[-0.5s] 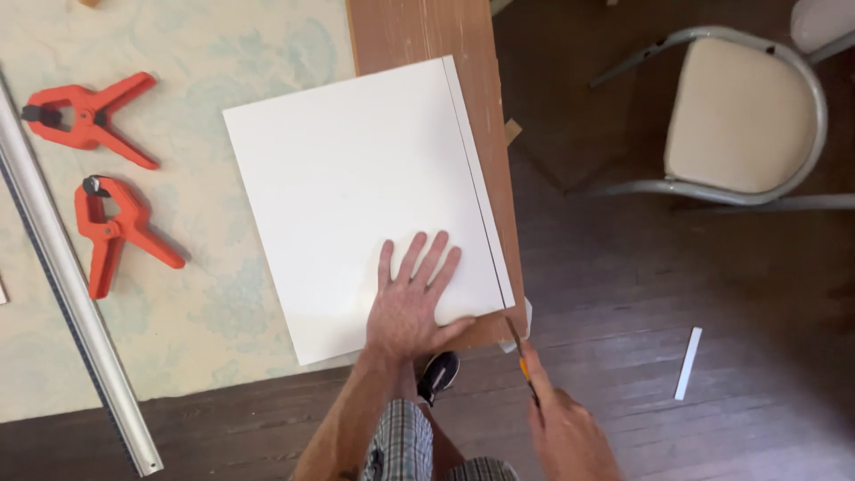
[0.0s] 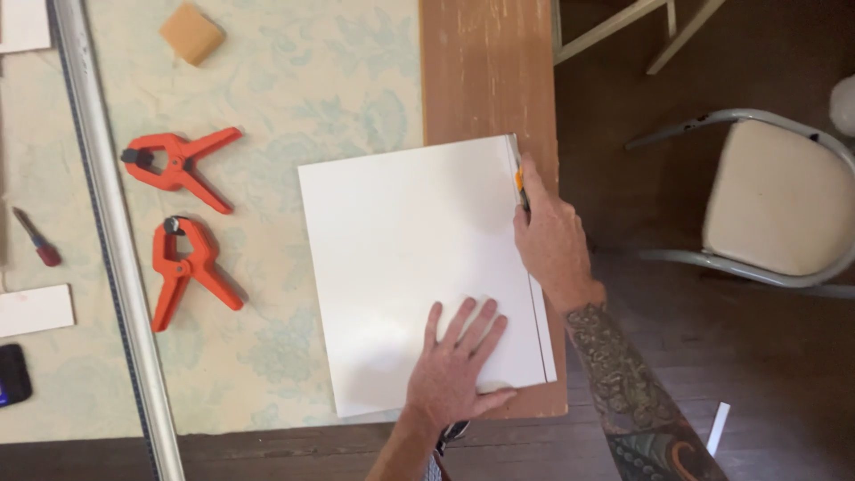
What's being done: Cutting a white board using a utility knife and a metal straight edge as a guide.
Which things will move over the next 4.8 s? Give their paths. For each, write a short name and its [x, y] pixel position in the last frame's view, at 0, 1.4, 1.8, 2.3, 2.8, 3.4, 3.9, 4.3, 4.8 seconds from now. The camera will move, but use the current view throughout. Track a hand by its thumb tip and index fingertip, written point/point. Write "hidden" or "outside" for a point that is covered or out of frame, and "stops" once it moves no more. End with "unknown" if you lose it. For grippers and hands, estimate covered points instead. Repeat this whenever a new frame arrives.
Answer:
orange and black utility knife: [521, 184] [522, 186] [523, 222] [522, 184] [518, 176] [517, 174] [516, 175] [515, 172] [516, 188]
narrow white board strip: [536, 274] [536, 274] [534, 237] [542, 275] [542, 275] [542, 275] [542, 275] [542, 275] [535, 279]
right hand: [522, 212]/[527, 157] [524, 210]/[518, 160] [533, 246]/[521, 196] [521, 206]/[526, 151] [518, 202]/[523, 146] [516, 199]/[521, 143] [516, 199]/[520, 145] [516, 199]/[520, 145] [522, 216]/[516, 163]

